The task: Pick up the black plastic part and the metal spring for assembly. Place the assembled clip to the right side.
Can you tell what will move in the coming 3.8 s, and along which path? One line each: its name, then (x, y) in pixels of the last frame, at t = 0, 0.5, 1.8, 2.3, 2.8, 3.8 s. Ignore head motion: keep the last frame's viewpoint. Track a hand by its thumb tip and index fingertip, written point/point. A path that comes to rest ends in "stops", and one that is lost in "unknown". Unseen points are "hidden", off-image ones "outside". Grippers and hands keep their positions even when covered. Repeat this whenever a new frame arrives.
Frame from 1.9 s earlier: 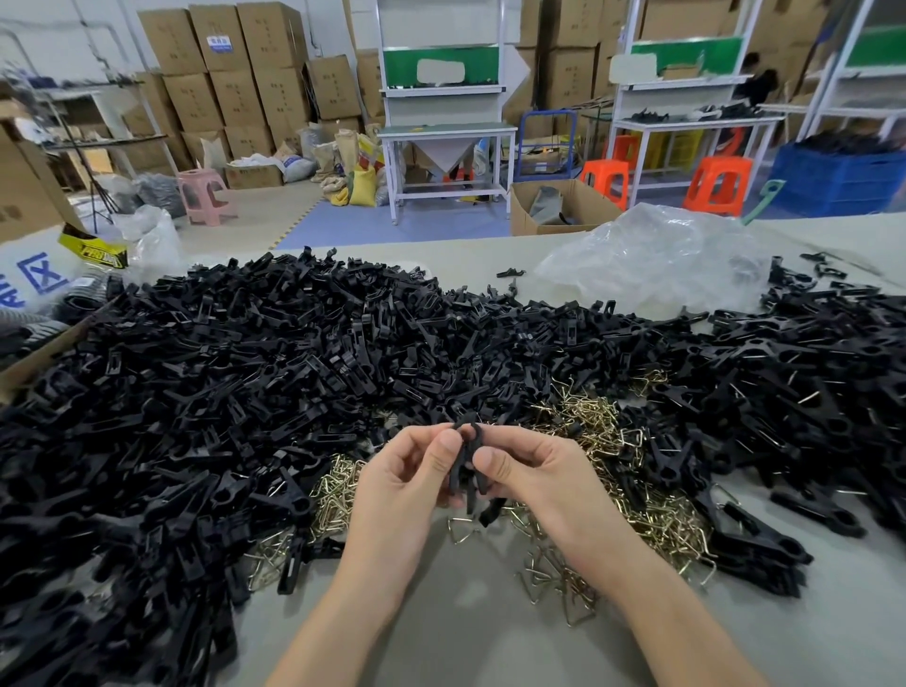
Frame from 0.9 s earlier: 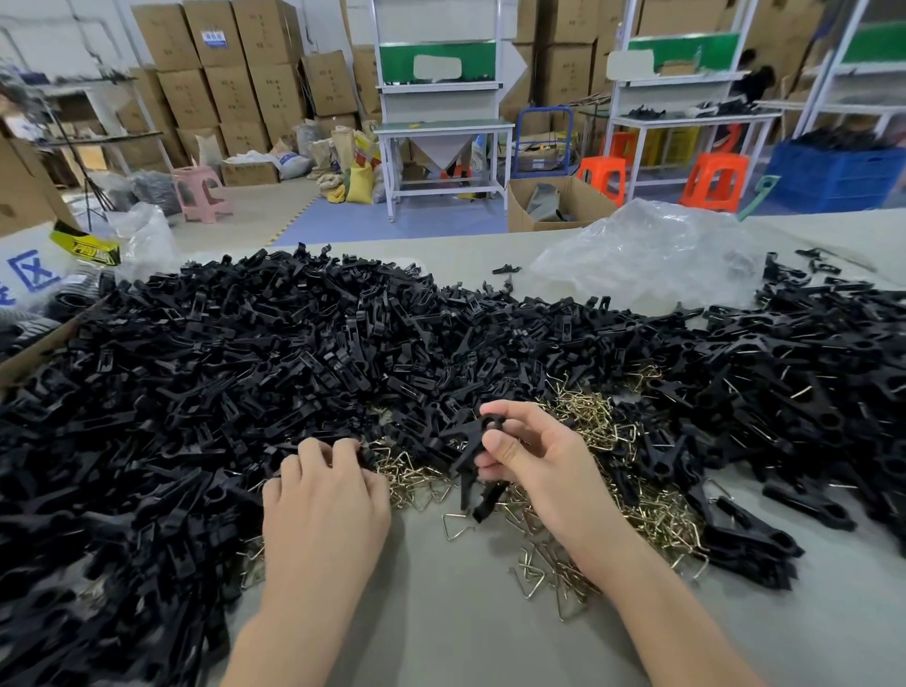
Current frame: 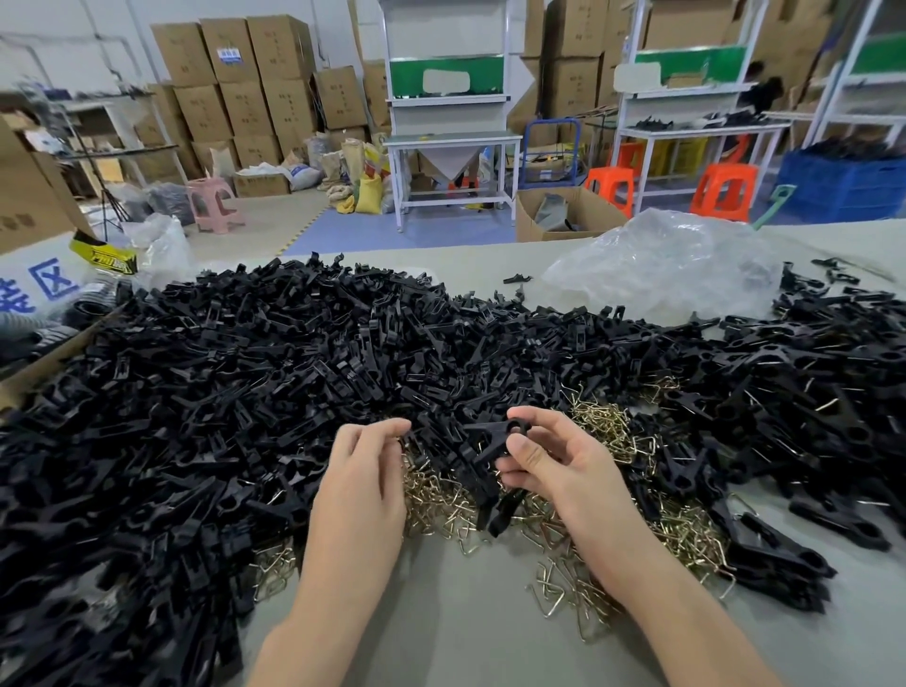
black plastic clip: (495, 441) (480, 437) (466, 475) (460, 494) (461, 493) hidden
left hand: (396, 444)/(410, 424) (423, 434)/(429, 432) (482, 442)/(507, 450) (487, 462)/(486, 513) (489, 455)/(486, 510) (373, 459)/(350, 421)
right hand: (511, 439)/(505, 414) (489, 459)/(495, 428) (468, 472)/(463, 447) (458, 501)/(440, 477) (456, 509)/(438, 464) (478, 452)/(462, 417)

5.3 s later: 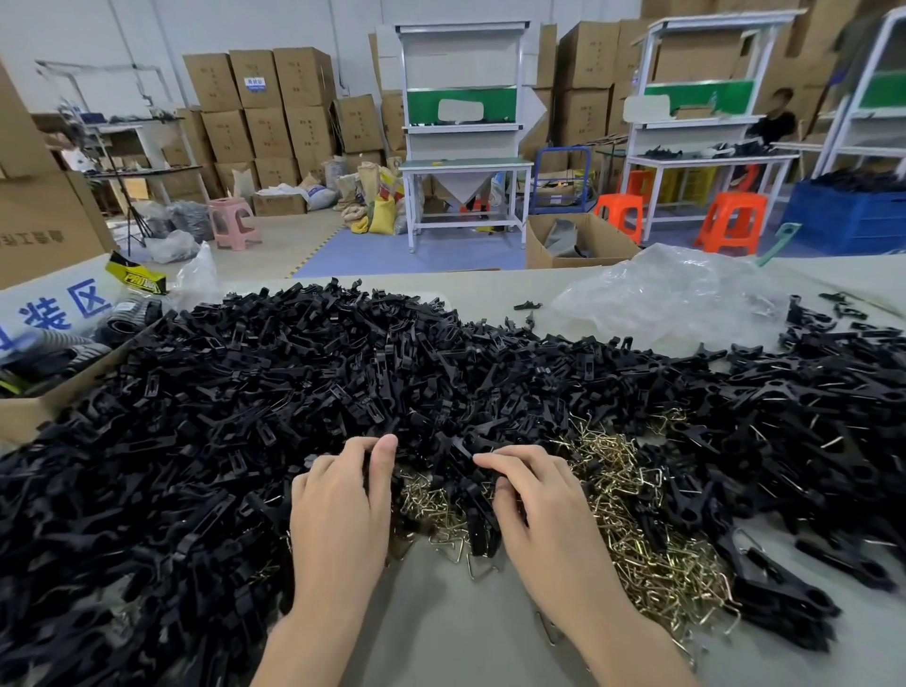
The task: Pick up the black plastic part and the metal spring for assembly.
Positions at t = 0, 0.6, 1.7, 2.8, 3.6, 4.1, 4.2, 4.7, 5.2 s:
black plastic clip: hidden (473, 467) (498, 456) (467, 483) (485, 493) (520, 456) (519, 456) (521, 457) (511, 459)
left hand: (385, 442)/(389, 454) (419, 439)/(466, 506) (456, 463)/(474, 448) (446, 459)/(465, 437) (455, 460)/(483, 460) (446, 503)/(436, 462) (407, 491)/(407, 458) (433, 509)/(423, 488) (439, 481)/(447, 480)
right hand: (498, 487)/(474, 457) (480, 463)/(447, 491) (497, 466)/(482, 440) (476, 486)/(470, 441) (505, 471)/(484, 453) (541, 445)/(529, 428) (542, 446)/(531, 428) (543, 444)/(531, 429) (532, 447)/(521, 428)

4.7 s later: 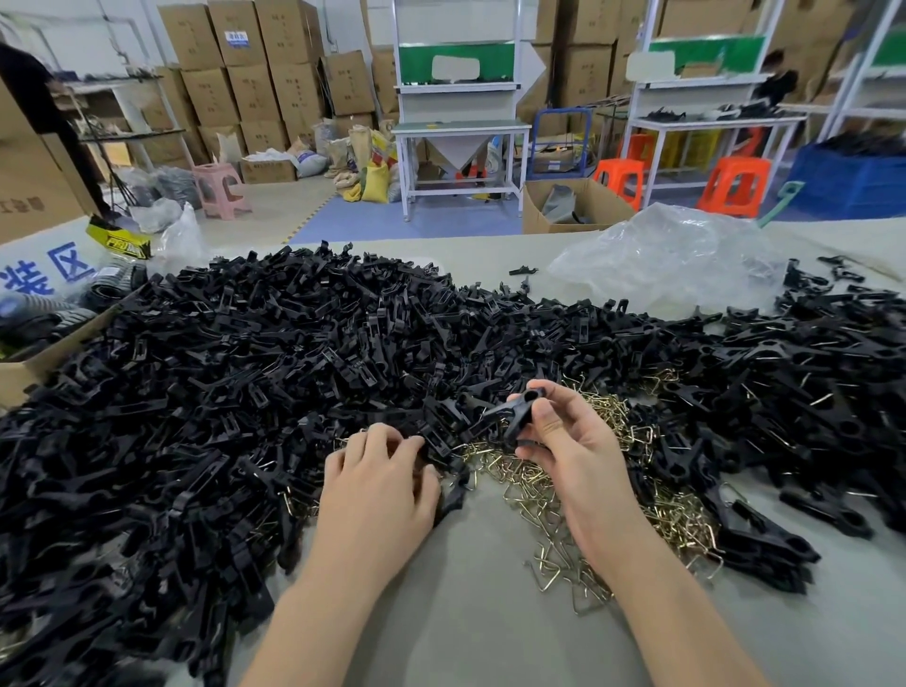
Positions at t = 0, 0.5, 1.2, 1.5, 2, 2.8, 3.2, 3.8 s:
black plastic clip: (512, 416) (503, 417) (490, 422) (476, 427) (492, 412) (470, 419) (468, 421) (479, 416)
left hand: (425, 468)/(415, 449) (431, 440)/(439, 439) (424, 433)/(439, 421) (435, 438)/(462, 416) (449, 428)/(453, 438) (443, 420)/(441, 435) (445, 421)/(439, 442) (452, 415)/(476, 429)
right hand: (535, 404)/(523, 388) (524, 405)/(513, 387) (511, 415)/(501, 398) (494, 421)/(479, 403) (514, 411)/(504, 391) (484, 430)/(490, 410) (484, 434)/(488, 418) (505, 426)/(503, 404)

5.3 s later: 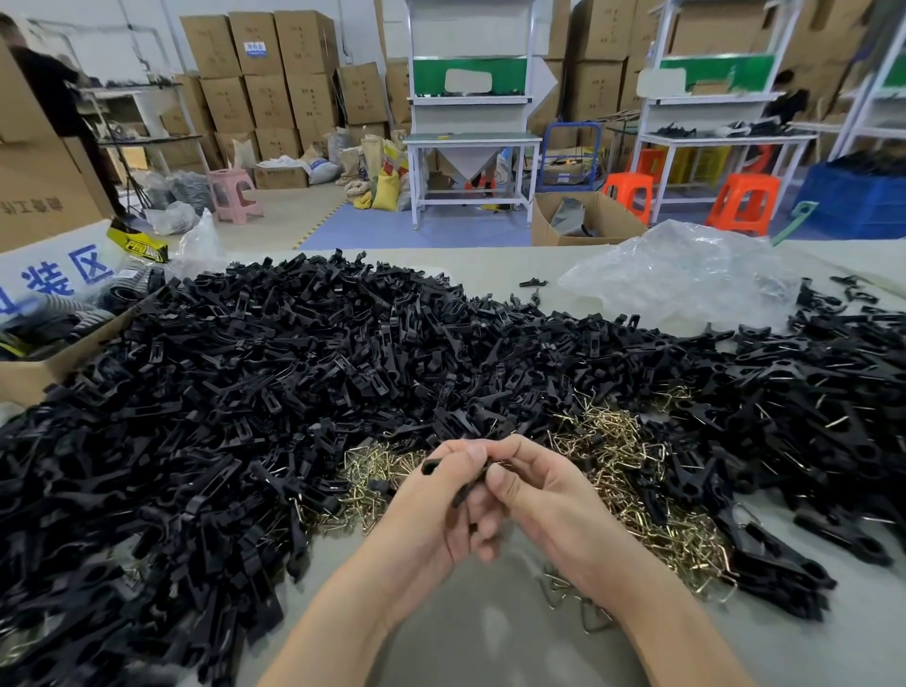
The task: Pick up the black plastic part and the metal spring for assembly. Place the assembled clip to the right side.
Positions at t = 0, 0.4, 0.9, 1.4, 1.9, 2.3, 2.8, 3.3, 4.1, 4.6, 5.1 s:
black plastic clip: (464, 475) (452, 481) (461, 472) (481, 447) hidden hidden hidden hidden hidden hidden hidden
black plastic clip: hidden hidden hidden hidden hidden hidden (503, 454) (507, 438) (510, 442) (473, 442) (467, 443)
left hand: (488, 450)/(508, 465) (486, 448)/(514, 488) (474, 448)/(483, 486) (488, 442)/(503, 428) (445, 454)/(441, 430) (428, 480)/(424, 450) (423, 439)/(423, 428) (426, 445)/(425, 438) (444, 437)/(447, 430) (451, 441)/(462, 404) (445, 433)/(459, 398)
right hand: (477, 473)/(460, 456) (462, 488)/(448, 480) (463, 486)/(451, 469) (467, 466)/(450, 465) (542, 392)/(540, 351) (487, 479)/(482, 455) (484, 463)/(486, 445) (501, 448)/(506, 434) (509, 433)/(514, 419) (476, 464)/(475, 442) (474, 464)/(475, 416)

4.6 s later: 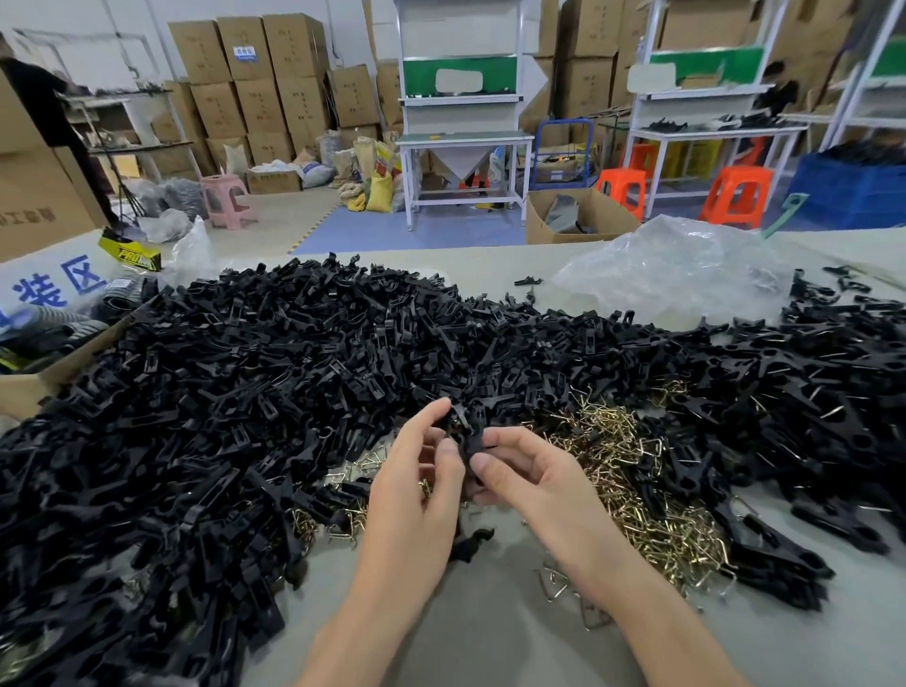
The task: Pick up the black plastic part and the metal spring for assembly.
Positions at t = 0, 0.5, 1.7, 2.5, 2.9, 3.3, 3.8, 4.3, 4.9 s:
black plastic clip: (471, 442) (465, 444) (502, 438) (515, 434) (508, 440) (482, 460) (478, 460) (497, 435) (495, 436)
gold metal spring: hidden hidden hidden hidden (417, 432) (454, 442) (449, 434) (443, 426) (475, 446)
left hand: (449, 442)/(460, 405) (443, 434)/(456, 399) (437, 440)/(452, 432) (417, 444)/(427, 434) (399, 425)/(412, 420) (444, 440)/(459, 422) (441, 446)/(464, 434) (428, 431)/(439, 430) (469, 449)/(476, 467)
right hand: (475, 464)/(474, 442) (473, 464)/(472, 416) (509, 437)/(506, 416) (527, 425)/(523, 405) (514, 431)/(510, 413) (487, 451)/(478, 429) (483, 447)/(471, 425) (507, 431)/(506, 411) (512, 438)/(508, 410)

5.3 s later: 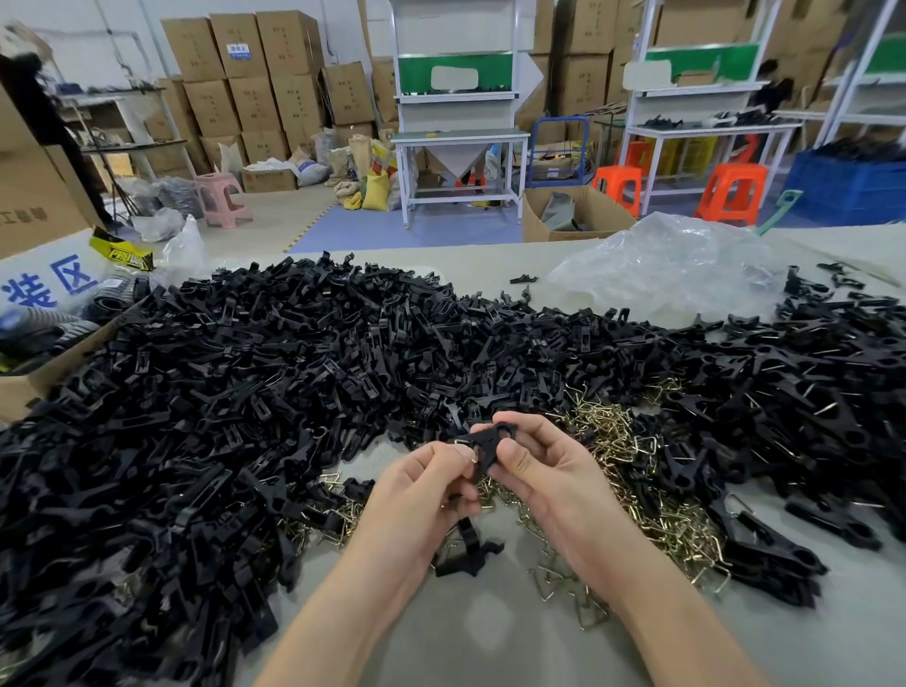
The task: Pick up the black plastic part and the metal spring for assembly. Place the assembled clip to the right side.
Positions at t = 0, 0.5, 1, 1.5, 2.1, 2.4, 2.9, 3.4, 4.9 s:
black plastic clip: (484, 443) (495, 438) (476, 469) (456, 489) (462, 497) (457, 495) (448, 498) (451, 497) hidden
left hand: (465, 450)/(476, 474) (497, 451)/(509, 462) (475, 430)/(495, 460) (463, 437)/(509, 475) (482, 438)/(505, 503) (473, 446)/(485, 520) (476, 458)/(491, 521) (469, 447)/(474, 536) (415, 455)/(417, 439)
right hand: (500, 446)/(492, 420) (510, 434)/(493, 422) (481, 460)/(462, 438) (464, 477)/(445, 445) (459, 501)/(441, 466) (458, 507)/(431, 465) (460, 506)/(431, 458) (461, 502)/(430, 457) (480, 464)/(478, 441)

